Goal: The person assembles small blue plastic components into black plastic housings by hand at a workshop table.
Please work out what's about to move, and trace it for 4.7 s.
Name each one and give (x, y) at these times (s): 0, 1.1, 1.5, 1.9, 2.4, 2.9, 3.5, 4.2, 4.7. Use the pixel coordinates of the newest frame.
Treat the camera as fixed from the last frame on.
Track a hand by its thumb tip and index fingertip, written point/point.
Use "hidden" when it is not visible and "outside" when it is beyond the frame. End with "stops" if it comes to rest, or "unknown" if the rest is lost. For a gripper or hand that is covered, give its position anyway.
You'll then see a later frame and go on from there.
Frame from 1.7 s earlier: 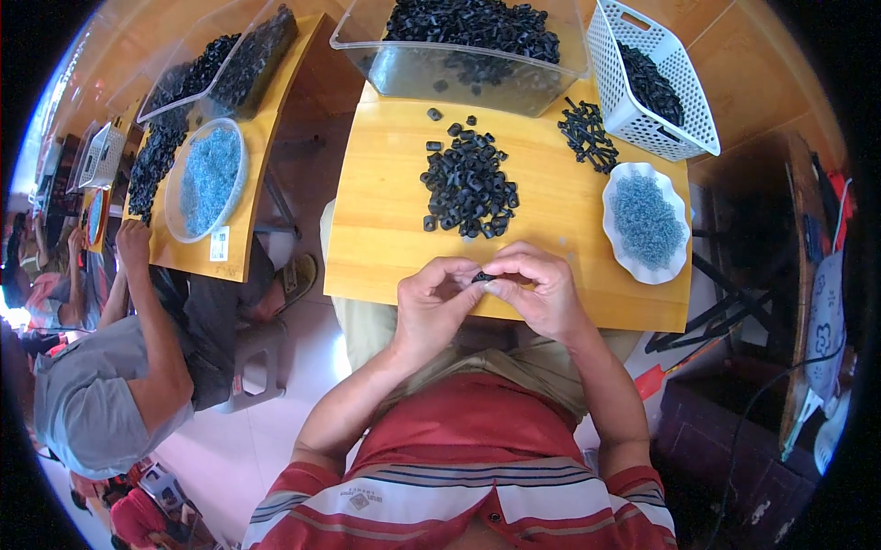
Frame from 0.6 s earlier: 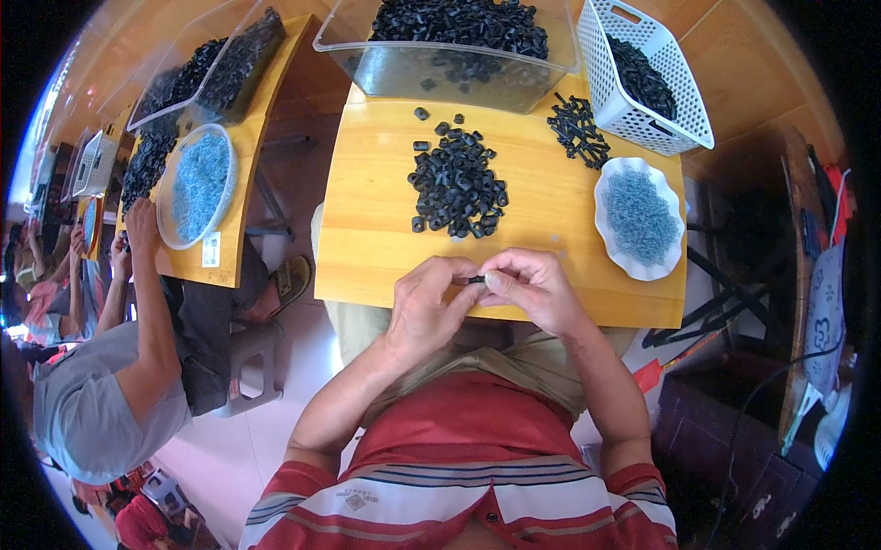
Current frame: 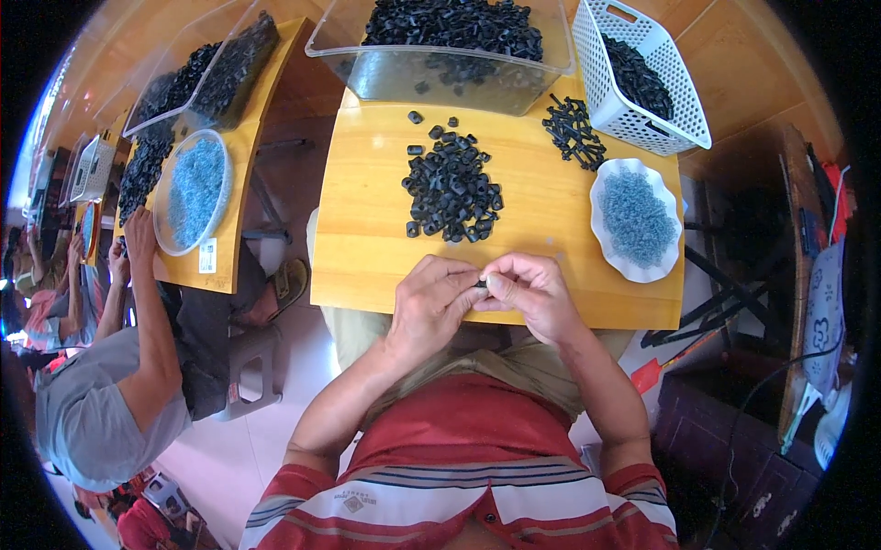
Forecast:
small black plastic housing: (480, 283) (543, 223) hidden hidden hidden hidden hidden hidden hidden
small black plastic housing: hidden hidden hidden (484, 237) (460, 264) stops
small black plastic housing: hidden hidden hidden hidden (488, 237) (487, 234) (480, 282) (494, 291) (500, 294)
left hand: (481, 292)/(478, 275) (489, 304)/(481, 275) (475, 301)/(470, 277) (476, 299)/(473, 279) (474, 296)/(471, 277) (468, 294)/(468, 276) (472, 293)/(471, 275) (483, 296)/(481, 287) (493, 302)/(490, 292)
right hand: (490, 278)/(480, 277) (544, 234)/(548, 229) (534, 204)/(530, 186) (491, 245)/(488, 230) (499, 252)/(499, 245) (496, 247)/(497, 232) (489, 288)/(482, 276) (597, 267)/(609, 252) (604, 267)/(610, 254)

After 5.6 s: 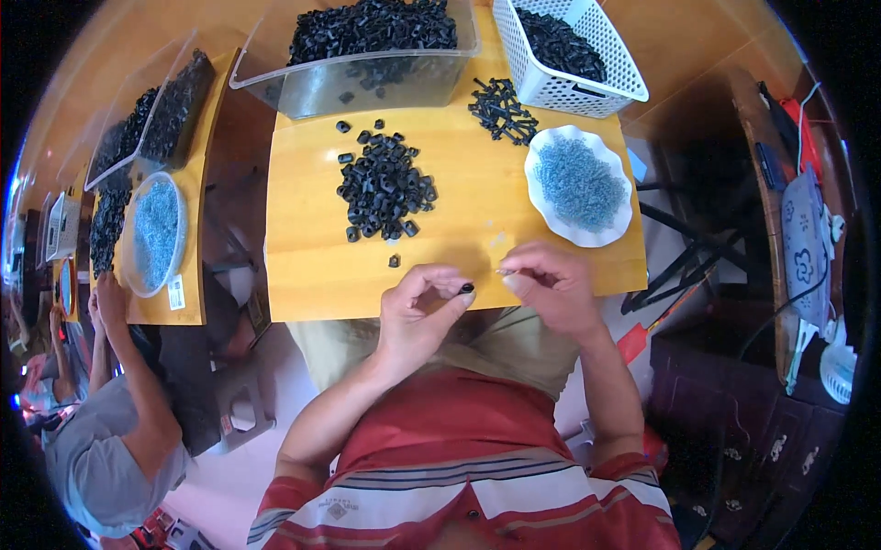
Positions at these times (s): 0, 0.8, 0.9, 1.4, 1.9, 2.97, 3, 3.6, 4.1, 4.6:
small black plastic housing: (394, 260) (394, 260) (394, 260) (386, 264) (394, 274) (419, 295) (419, 295) (426, 286) (432, 293) hidden
small black plastic housing: (467, 287) (453, 299) (447, 300) (409, 308) (399, 300) (424, 295) (424, 295) (429, 287) (438, 295) hidden
tiny translucent blue component: (504, 272) (458, 297) (452, 299) (412, 306) (401, 298) hidden hidden hidden hidden hidden
left hand: (465, 296)/(458, 275) (455, 307)/(446, 288) (451, 307)/(439, 288) (412, 316)/(402, 305) (401, 307)/(394, 298) (428, 301)/(416, 284) (428, 300)/(416, 283) (437, 293)/(430, 276) (446, 304)/(438, 289) (448, 301)/(444, 285)
right hand: (509, 280)/(505, 269) (462, 304)/(458, 293) (456, 306)/(451, 294) (410, 281)/(404, 267) (413, 273)/(410, 263) (437, 295)/(433, 291) (438, 295)/(432, 291) (442, 281)/(432, 282) (447, 289)/(442, 288) (446, 288)/(444, 285)

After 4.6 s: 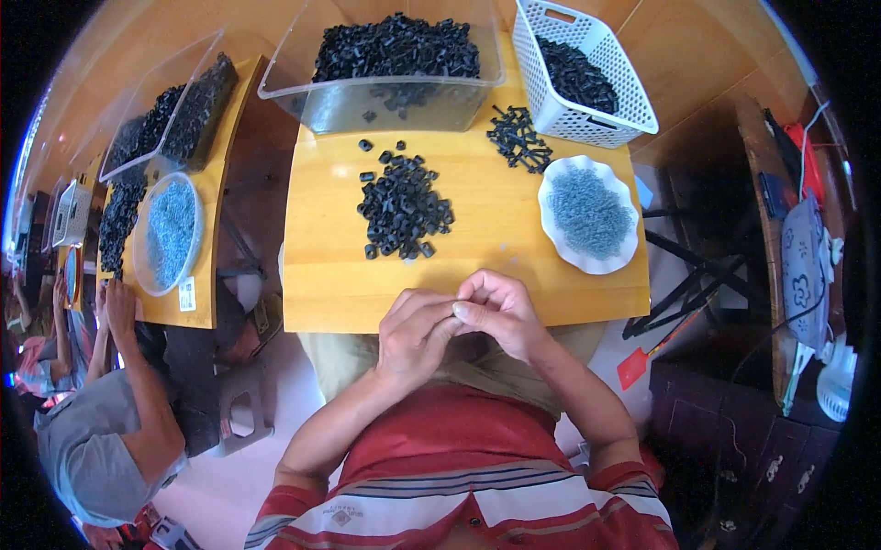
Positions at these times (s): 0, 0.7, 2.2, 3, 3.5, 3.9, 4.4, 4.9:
small black plastic housing: (427, 249) (427, 249) (451, 302) (461, 304) (467, 310) (469, 312) stops
left hand: (462, 320)/(459, 305) (437, 318)/(433, 298) (450, 313)/(448, 299) (456, 314)/(455, 304) (461, 319)/(460, 310) (463, 322)/(462, 313) (467, 324)/(466, 316) (470, 322)/(469, 316)
right hand: (460, 307)/(458, 304) (447, 256)/(448, 236) (462, 310)/(459, 307) (562, 267)/(569, 254) (565, 268)/(575, 253) (562, 266)/(569, 258) (562, 265)/(568, 263) (573, 262)/(577, 256)

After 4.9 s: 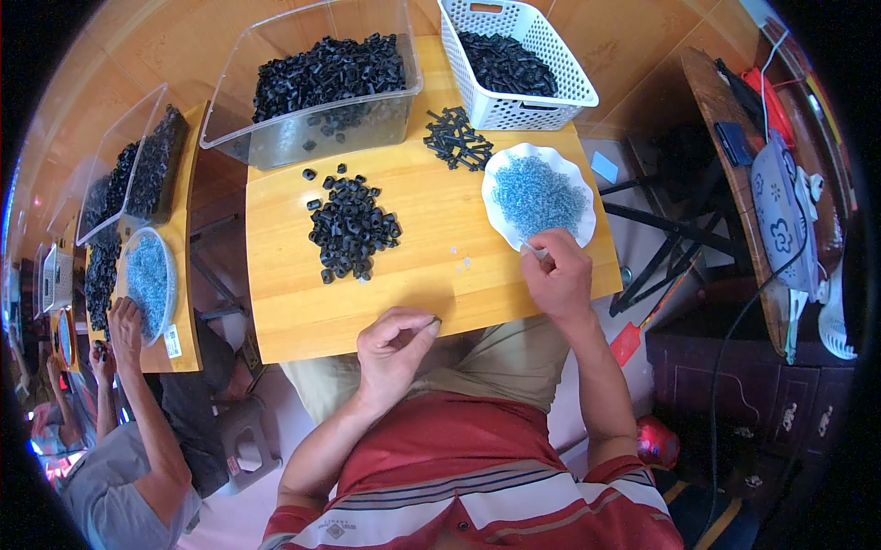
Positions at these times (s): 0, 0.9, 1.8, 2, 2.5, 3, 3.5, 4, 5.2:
small black plastic housing: (436, 320) (486, 259) (513, 238) (512, 240) (509, 244) (501, 254) (492, 264) (484, 275) (433, 295)
tiny translucent blue component: (531, 249) (513, 255) (524, 240) (522, 241) (519, 244) (521, 261) (511, 255) (493, 274) (434, 294)
left hand: (433, 329)/(431, 322) (490, 264)/(485, 258) (517, 240)/(511, 236) (516, 243)/(510, 239) (515, 246)/(508, 243) (513, 259)/(506, 256) (498, 256)/(489, 254) (484, 283)/(483, 273) (433, 300)/(423, 289)
right hand: (529, 252)/(532, 245) (519, 261)/(519, 253) (527, 248)/(526, 243) (529, 246)/(526, 229) (524, 257)/(520, 243) (526, 268)/(523, 257) (526, 249)/(518, 236) (497, 276)/(494, 271) (442, 304)/(437, 288)

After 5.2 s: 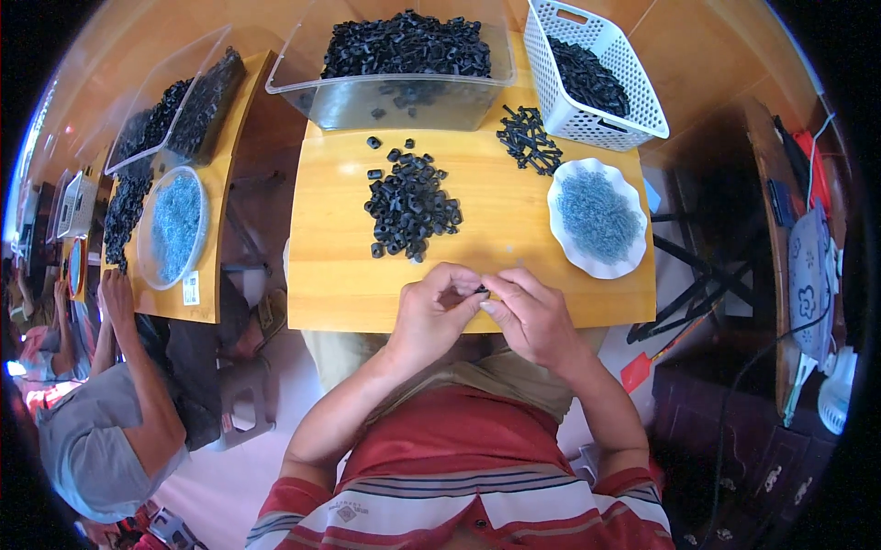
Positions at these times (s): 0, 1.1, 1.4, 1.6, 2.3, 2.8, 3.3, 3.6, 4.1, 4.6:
small black plastic housing: (482, 289) (447, 296) (447, 295) (447, 295) (446, 296) (446, 296) (445, 293) (445, 291) (449, 294) (450, 299)
tiny translucent blue component: (486, 289) (450, 294) (450, 294) (450, 294) (449, 294) (449, 294) (447, 292) (449, 289) hidden hidden
small black plastic housing: hidden (450, 237) (450, 237) (450, 237) (450, 237) (458, 242) (464, 250) (459, 281) (459, 292) (457, 296)
thin black plastic pin: hidden hidden (455, 239) (465, 237) (523, 179) stops
left hand: (481, 295)/(473, 281) (447, 304)/(443, 295) (446, 304)/(441, 294) (447, 305)/(442, 294) (447, 304)/(442, 297) (446, 304)/(442, 296) (446, 303)/(439, 295) (445, 302)/(442, 291) (447, 304)/(447, 294) (451, 307)/(444, 288)
right hand: (491, 300)/(491, 283) (456, 246)/(460, 234) (460, 249)/(461, 241) (471, 243)/(473, 237) (465, 243)/(459, 228) (466, 252)/(471, 245) (468, 257)/(473, 252) (464, 286)/(465, 278) (463, 300)/(459, 289) (462, 305)/(461, 292)

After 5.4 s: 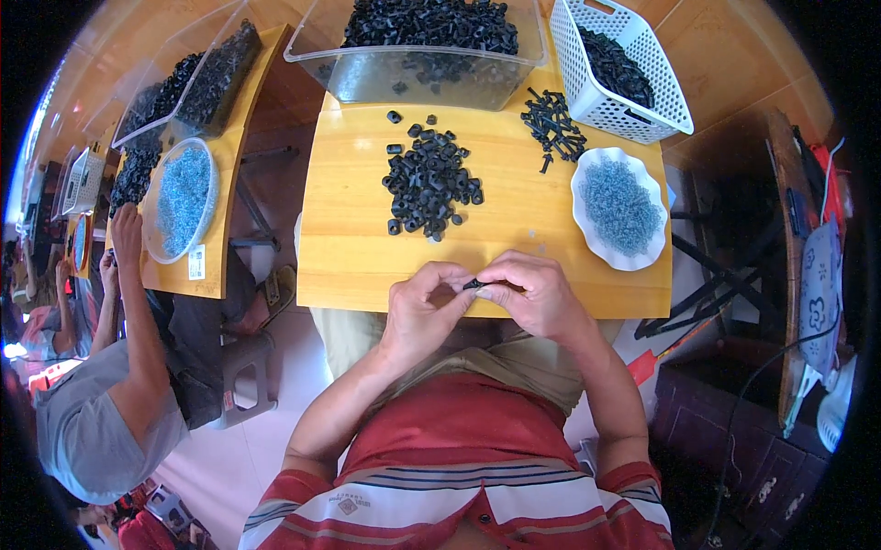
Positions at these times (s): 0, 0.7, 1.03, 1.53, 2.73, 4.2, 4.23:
left hand: (469, 292)/(461, 275) (472, 293)/(464, 275) (472, 291)/(462, 274) (477, 290)/(472, 270) (480, 299)/(479, 281) (464, 291)/(463, 276) (464, 291)/(463, 276)
right hand: (484, 289)/(483, 279) (485, 291)/(483, 280) (483, 286)/(475, 283) (486, 279)/(474, 276) (482, 289)/(481, 278) (484, 219)/(484, 193) (484, 221)/(485, 194)

